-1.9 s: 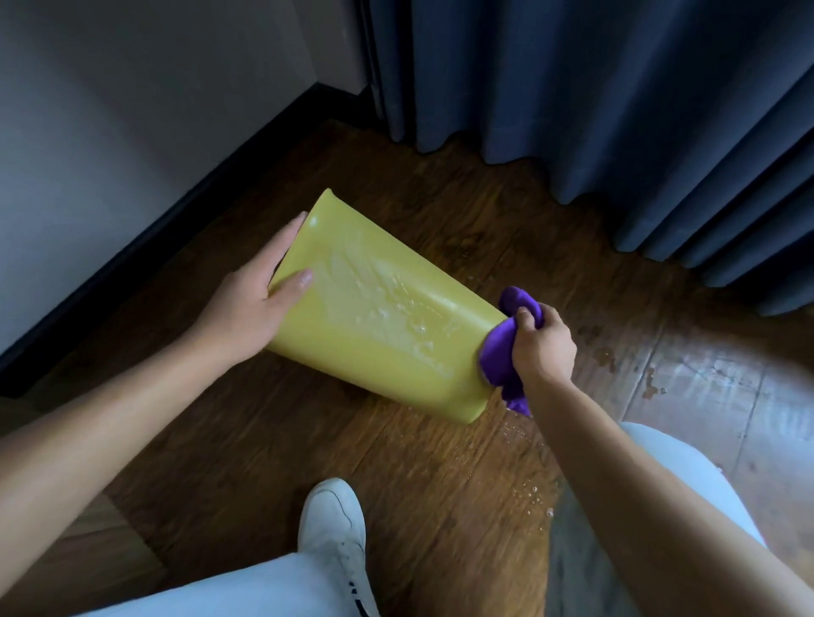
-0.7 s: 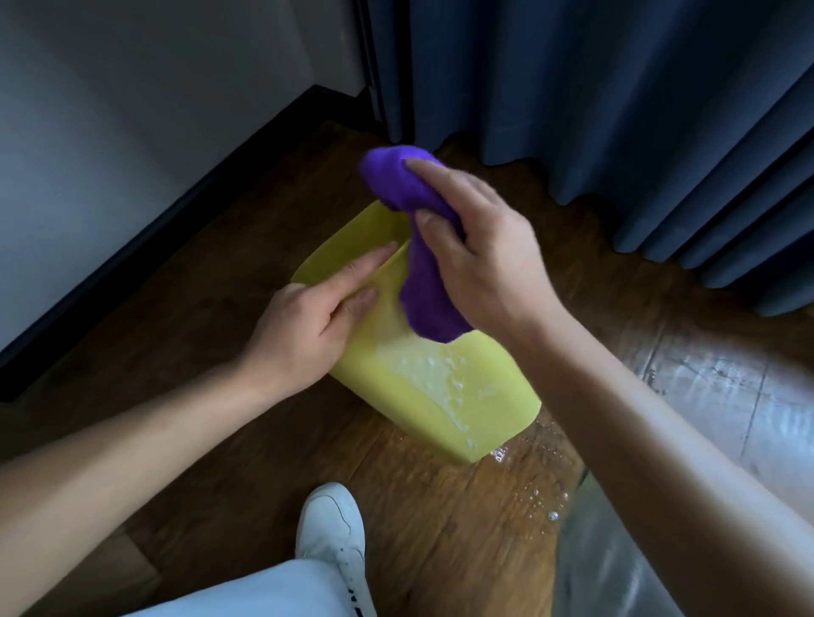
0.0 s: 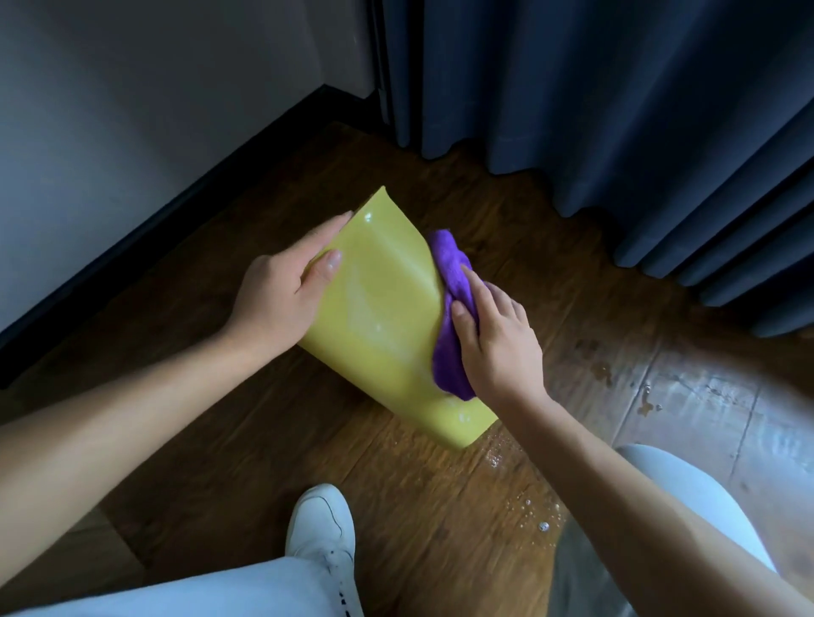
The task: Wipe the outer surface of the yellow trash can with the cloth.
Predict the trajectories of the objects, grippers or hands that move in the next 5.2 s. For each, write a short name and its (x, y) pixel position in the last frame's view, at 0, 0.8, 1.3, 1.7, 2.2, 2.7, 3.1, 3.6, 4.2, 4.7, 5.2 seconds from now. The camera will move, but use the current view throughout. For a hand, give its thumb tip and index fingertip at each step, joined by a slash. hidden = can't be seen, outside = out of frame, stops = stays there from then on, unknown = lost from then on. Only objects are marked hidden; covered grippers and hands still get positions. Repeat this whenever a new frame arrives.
yellow trash can: (390, 321) (399, 322) (392, 297) (397, 295) (403, 301) (411, 294) (405, 291) (418, 300) (415, 296) (401, 293) (409, 299)
purple cloth: (452, 313) (408, 220) (423, 253) (505, 295) (522, 328) (383, 241) (460, 282) (520, 356) (376, 251) (429, 278) (511, 346)
left hand: (333, 255)/(340, 214) (347, 239)/(362, 209) (318, 238)/(323, 208) (320, 232)/(323, 204) (326, 226)/(326, 196) (335, 228)/(338, 200) (335, 234)/(331, 199) (349, 231)/(349, 196) (336, 220)/(350, 204) (336, 224)/(337, 195) (352, 237)/(364, 200)
right hand: (459, 304)/(466, 273) (407, 226)/(392, 181) (386, 285)/(389, 251) (469, 309)/(478, 280) (524, 312)/(530, 282) (373, 263)/(370, 227) (432, 292)/(442, 253) (533, 324)/(546, 303) (371, 276)/(362, 236) (410, 299)/(414, 257) (523, 322)/(531, 298)

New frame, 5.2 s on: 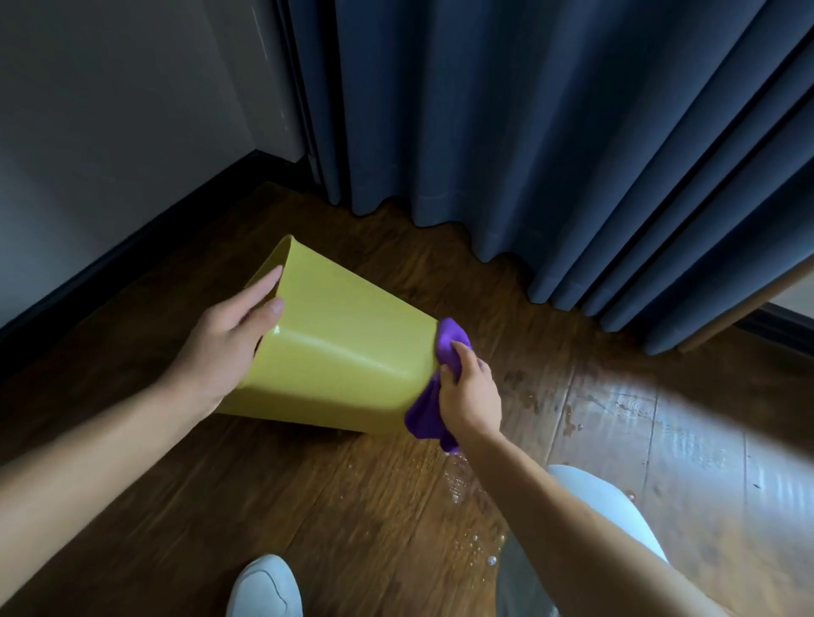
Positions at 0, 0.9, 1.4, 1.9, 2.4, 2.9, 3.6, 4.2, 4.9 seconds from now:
yellow trash can: (337, 354) (357, 344) (347, 342) (338, 352) (325, 355) (309, 355) (307, 351) (341, 364) (341, 369)
purple cloth: (440, 387) (344, 323) (403, 383) (367, 377) (413, 384) (460, 394) (448, 353) (432, 355) (443, 362)
left hand: (278, 301)/(288, 267) (295, 289)/(308, 264) (320, 314)/(312, 259) (291, 288)/(276, 252) (258, 271)/(238, 252) (241, 272)/(231, 257) (274, 273)/(262, 247) (382, 350)/(382, 296) (255, 303)/(240, 261)
right hand: (448, 363)/(454, 341) (332, 370)/(318, 329) (389, 405)/(395, 358) (368, 427)/(352, 383) (411, 415)/(403, 388) (450, 353)/(455, 330) (446, 307)/(465, 262) (376, 258)/(406, 239) (405, 269)/(409, 234)

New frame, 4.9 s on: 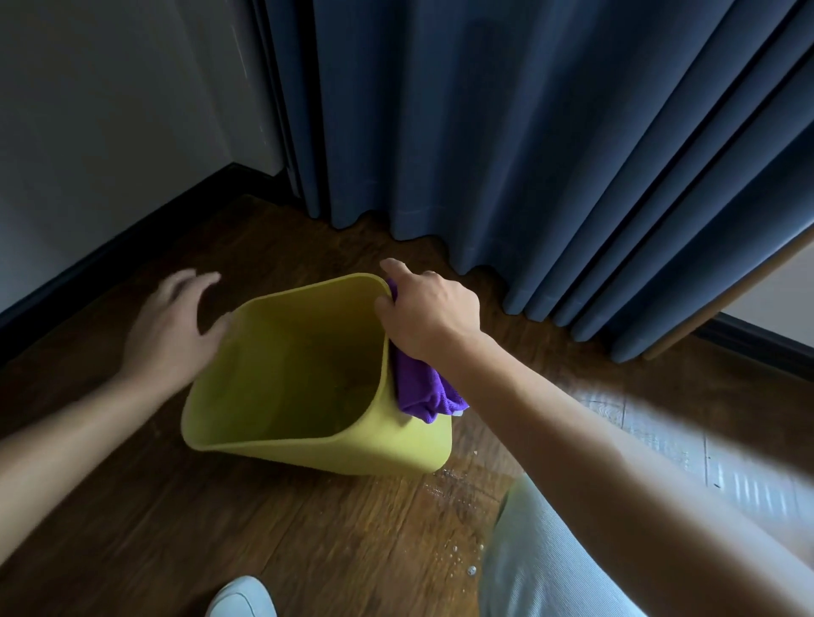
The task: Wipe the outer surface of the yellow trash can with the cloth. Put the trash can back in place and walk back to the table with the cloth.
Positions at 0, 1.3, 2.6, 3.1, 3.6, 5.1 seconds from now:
yellow trash can: (320, 382) (198, 330) (148, 337) stops
purple cloth: (421, 373) (346, 317) (295, 298) (268, 330) (336, 325) hidden
left hand: (233, 317)/(217, 275) (67, 338)/(32, 284) (7, 364)/outside (260, 282)/(285, 281) (335, 299)/(333, 294) unknown
right hand: (383, 283)/(386, 249) (298, 260)/(272, 217) (216, 243)/(249, 222) (278, 234)/(257, 231) (350, 312)/(377, 277) unknown

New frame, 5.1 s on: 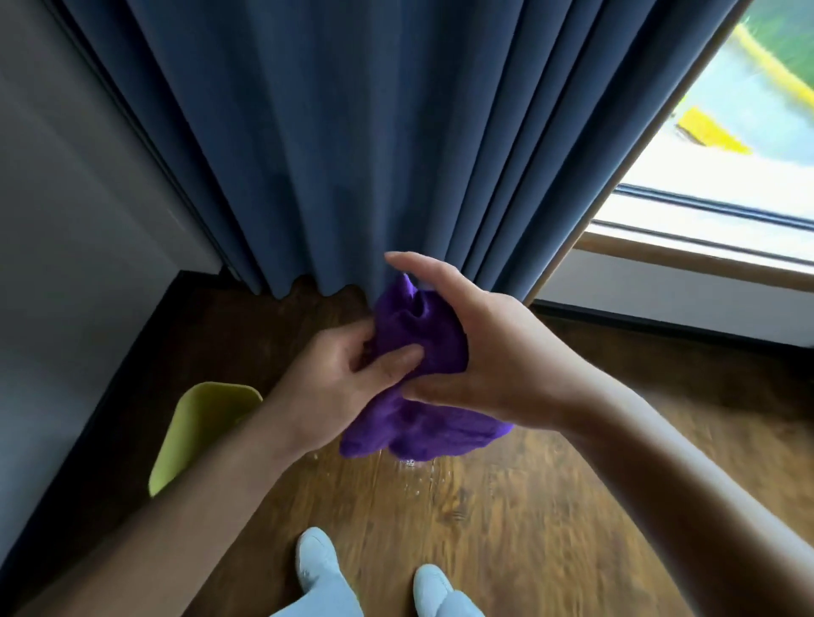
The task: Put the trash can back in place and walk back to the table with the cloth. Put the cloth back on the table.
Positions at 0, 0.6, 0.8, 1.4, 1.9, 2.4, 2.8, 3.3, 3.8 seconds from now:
purple cloth: (417, 375) hidden hidden hidden hidden hidden hidden hidden outside

